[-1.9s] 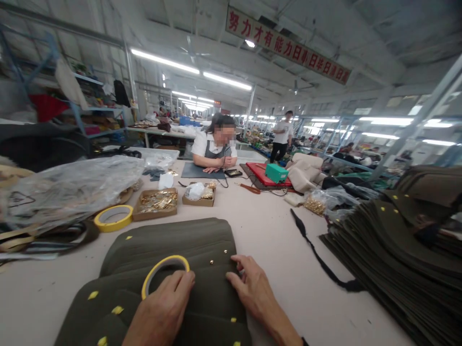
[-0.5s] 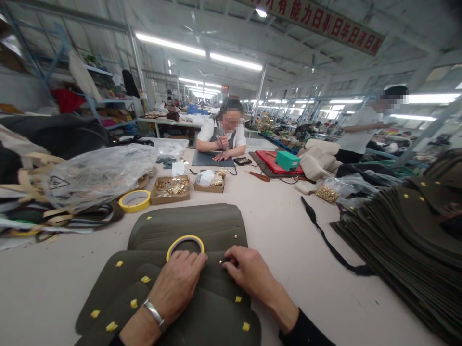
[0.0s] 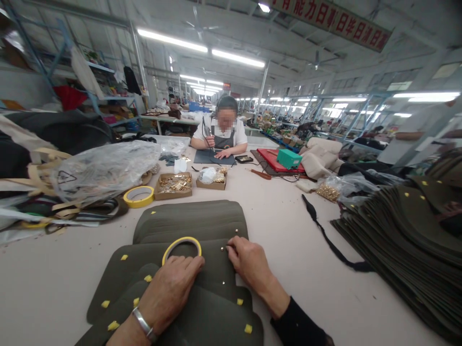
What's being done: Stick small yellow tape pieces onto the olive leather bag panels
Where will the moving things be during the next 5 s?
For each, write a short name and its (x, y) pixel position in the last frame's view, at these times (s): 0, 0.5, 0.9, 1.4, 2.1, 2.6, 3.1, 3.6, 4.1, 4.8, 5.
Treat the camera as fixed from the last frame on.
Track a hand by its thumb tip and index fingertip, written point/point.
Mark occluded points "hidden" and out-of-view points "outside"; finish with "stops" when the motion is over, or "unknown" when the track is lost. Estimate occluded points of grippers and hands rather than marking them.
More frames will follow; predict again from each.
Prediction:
yellow tape roll: (182, 256) (193, 257) (198, 260) (198, 263) (203, 262) stops
olive leather bag panel: (170, 277) (179, 263) stops
small yellow tape piece: hidden hidden hidden hidden (227, 272) (226, 272) (226, 271) (225, 294) stops
left hand: (197, 267)/(203, 268) (205, 263)/(211, 239) (212, 272)/(218, 247) (214, 268)/(217, 274) (217, 281)/(219, 285) (217, 283)/(219, 286) (214, 277)/(217, 281) (213, 272)/(222, 260) (219, 275)/(225, 256) (217, 275)/(220, 280) (217, 278)/(222, 280)
right hand: (230, 247)/(229, 248) (232, 245)/(227, 246) (223, 267)/(216, 267) (228, 268)/(222, 273) (234, 270)/(233, 277) (234, 269)/(230, 262) (232, 273)/(230, 279) (232, 269)/(225, 270) (230, 271)/(223, 276) (234, 250)/(234, 256) (233, 253)/(231, 259)

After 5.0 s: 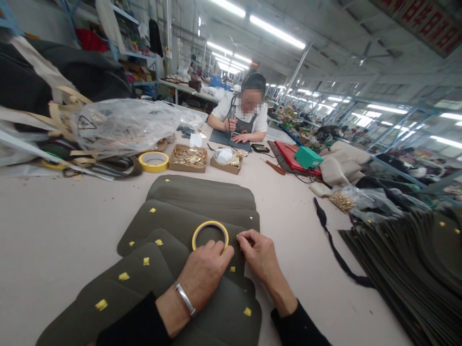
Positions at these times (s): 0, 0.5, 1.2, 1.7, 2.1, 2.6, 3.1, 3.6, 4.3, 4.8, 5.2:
yellow tape roll: (210, 238) (209, 239) (212, 234) (223, 237) (228, 230) (217, 226) (215, 225) (214, 224) (225, 230) (222, 229) (220, 230)
olive leather bag panel: (189, 235) (188, 237) (182, 247) (192, 241) stops
olive leather bag panel: (202, 200) (202, 200) (202, 200) (202, 200) (202, 200) (202, 200) (202, 200) (205, 217) (204, 225) stops
small yellow tape piece: (238, 236) (241, 245) stops
left hand: (222, 257)/(226, 260) (220, 258)/(224, 261) (225, 251)/(234, 244) (235, 254)/(242, 232) (240, 243)/(245, 247) (226, 243)/(232, 245) (227, 240)/(231, 242) (228, 237)/(230, 238) (235, 244)/(245, 222) (235, 243)/(240, 245) (235, 240)/(236, 249)
right hand: (242, 237)/(238, 243) (245, 235)/(243, 231) (240, 246)/(236, 250) (244, 252)/(237, 253) (257, 248)/(250, 250) (257, 253)/(257, 259) (256, 258)/(252, 263) (257, 261)/(251, 264) (249, 244)/(242, 240) (246, 244)/(241, 248) (248, 244)/(241, 247)

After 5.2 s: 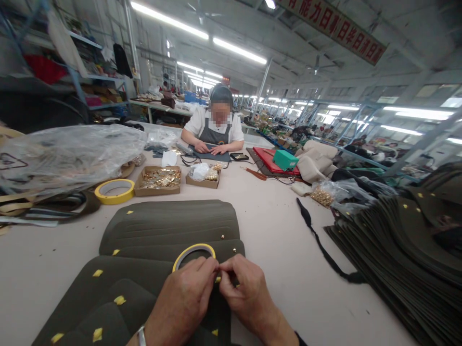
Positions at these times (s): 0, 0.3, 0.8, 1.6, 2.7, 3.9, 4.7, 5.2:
yellow tape roll: (194, 263) (196, 258) (194, 255) (191, 253) (196, 256) (176, 256) (178, 279) (180, 291)
olive leather bag panel: (170, 265) (170, 265) (170, 265) (169, 264) (141, 345) stops
olive leather bag panel: (173, 235) (173, 235) (173, 235) (173, 235) (173, 235) (166, 258) (167, 268) (162, 275)
small yellow tape piece: hidden (243, 251) (233, 250) (231, 249) hidden outside stops
left hand: (212, 272)/(216, 283) (213, 275)/(218, 280) (206, 276)/(213, 277) (212, 266)/(216, 268) (211, 272)/(216, 264) (190, 269)/(196, 271) (194, 298)/(196, 305) (194, 305)/(207, 271)
right hand: (228, 274)/(221, 279) (243, 249)/(242, 254) (236, 249)/(235, 245) (235, 250)/(231, 253) (224, 267)/(216, 274) (222, 255)/(223, 245) (225, 254)/(221, 251) (215, 298)/(202, 296)

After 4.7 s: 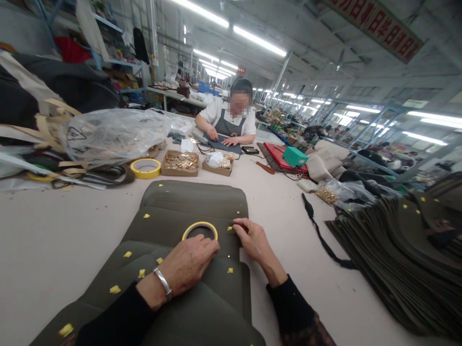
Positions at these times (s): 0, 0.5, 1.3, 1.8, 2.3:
small yellow tape piece: hidden hidden (227, 244) (229, 257) (229, 257)
left hand: (212, 252)/(213, 257) (215, 255)/(225, 232) (219, 252)/(220, 258) (214, 257)/(215, 263) (216, 256)/(217, 261)
right hand: (236, 227)/(233, 225) (231, 250)/(222, 248) (231, 243)/(230, 247) (233, 256)/(231, 262) (235, 252)/(232, 243)

